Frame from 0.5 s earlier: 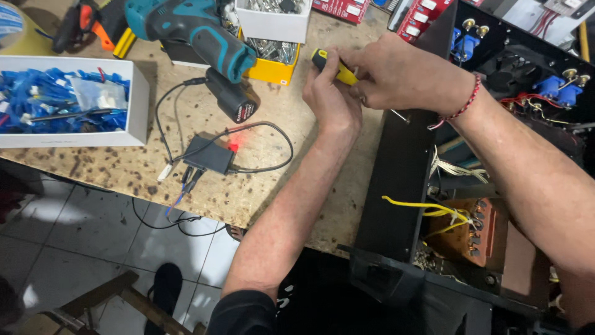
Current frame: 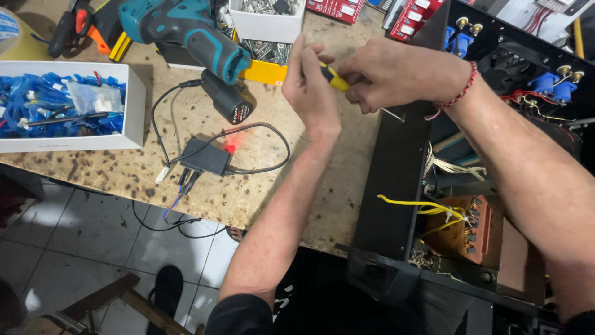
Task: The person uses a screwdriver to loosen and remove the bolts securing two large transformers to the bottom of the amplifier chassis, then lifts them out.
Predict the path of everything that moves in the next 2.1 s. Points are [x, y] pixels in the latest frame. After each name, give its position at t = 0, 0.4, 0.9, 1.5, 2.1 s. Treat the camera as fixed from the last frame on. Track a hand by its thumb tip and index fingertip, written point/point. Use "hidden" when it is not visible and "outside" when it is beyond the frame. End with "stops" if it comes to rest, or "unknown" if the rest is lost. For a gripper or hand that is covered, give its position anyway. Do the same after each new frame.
left hand: [314, 54]/[316, 41] [325, 59]/[330, 55] [327, 42]/[327, 48] [321, 43]/[312, 73] [322, 42]/[292, 82]
right hand: [364, 100]/[371, 87] [372, 87]/[372, 93] [333, 99]/[363, 91] [330, 94]/[345, 78] [332, 97]/[332, 74]

